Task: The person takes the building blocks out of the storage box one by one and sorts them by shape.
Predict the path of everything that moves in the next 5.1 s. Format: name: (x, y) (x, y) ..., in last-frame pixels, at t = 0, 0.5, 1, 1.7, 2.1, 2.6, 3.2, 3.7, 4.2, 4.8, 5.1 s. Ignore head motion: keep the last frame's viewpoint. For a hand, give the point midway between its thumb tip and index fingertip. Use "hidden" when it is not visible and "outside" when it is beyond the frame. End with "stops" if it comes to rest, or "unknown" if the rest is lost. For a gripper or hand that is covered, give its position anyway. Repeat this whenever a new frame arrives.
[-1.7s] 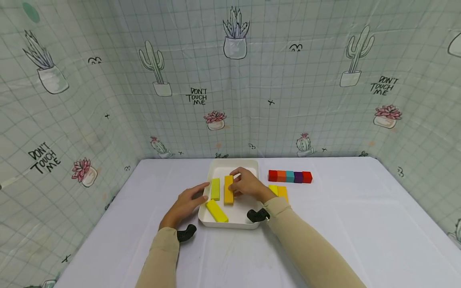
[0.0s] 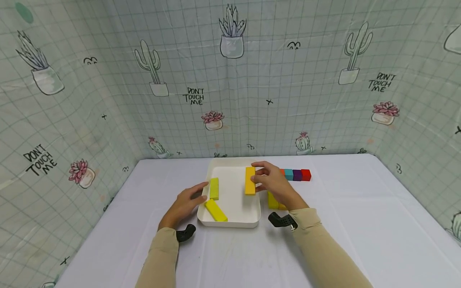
orange-yellow long block: (250, 181) (261, 182) (272, 181) (284, 185) (290, 191) (292, 194) (292, 195) stops
right hand: (252, 171) (263, 171) (275, 171) (288, 174) (293, 179) (294, 182) (293, 184) stops

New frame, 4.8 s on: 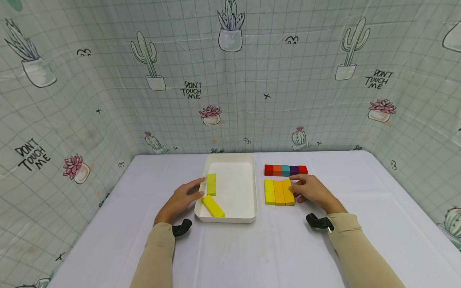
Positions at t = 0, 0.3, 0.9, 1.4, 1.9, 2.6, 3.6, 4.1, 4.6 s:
right hand: (289, 183) (289, 182) (290, 183) (290, 182) (293, 176) (262, 172) (231, 179) (222, 190) (214, 197)

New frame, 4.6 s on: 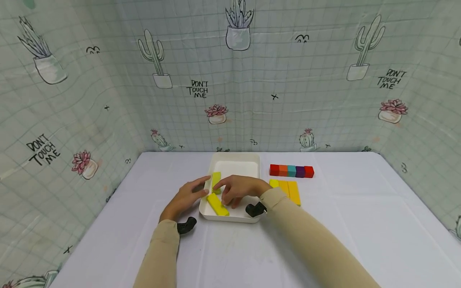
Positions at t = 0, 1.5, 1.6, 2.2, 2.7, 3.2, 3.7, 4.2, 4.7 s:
bright yellow long block: (218, 205) (219, 205) (220, 205) (221, 204) (226, 197) (229, 186) (234, 180) (238, 181) (246, 181)
right hand: (219, 196) (219, 200) (219, 201) (221, 198) (224, 189) (229, 178) (234, 171) (240, 172) (248, 172)

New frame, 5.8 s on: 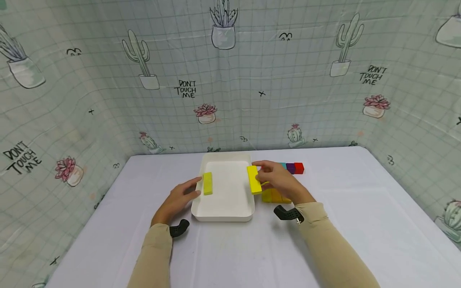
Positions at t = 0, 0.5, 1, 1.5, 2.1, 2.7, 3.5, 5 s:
bright yellow long block: (254, 180) (264, 178) (272, 178) (279, 177) (287, 177) (291, 182) (292, 189) (293, 191)
right hand: (255, 170) (266, 169) (275, 168) (282, 167) (290, 168) (295, 172) (294, 178) (295, 180)

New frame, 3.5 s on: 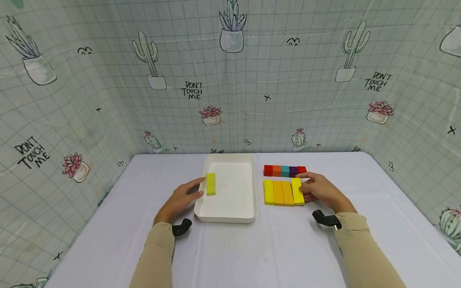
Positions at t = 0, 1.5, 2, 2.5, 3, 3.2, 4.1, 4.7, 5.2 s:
right hand: (297, 181) (298, 183) (288, 173) (257, 163) (242, 161) (237, 162) (220, 173) (218, 175) (215, 177)

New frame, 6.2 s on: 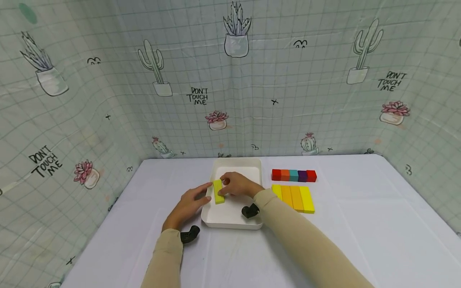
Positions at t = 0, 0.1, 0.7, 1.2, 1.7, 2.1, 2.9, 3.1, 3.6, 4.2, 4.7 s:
pale lime-yellow long block: (218, 191) (218, 192) (220, 189) (223, 186) (227, 176) (228, 175) (240, 172) (243, 173) (251, 171) (272, 173) (286, 177)
right hand: (222, 186) (222, 186) (224, 183) (226, 179) (230, 169) (231, 168) (243, 165) (246, 165) (255, 163) (275, 165) (289, 168)

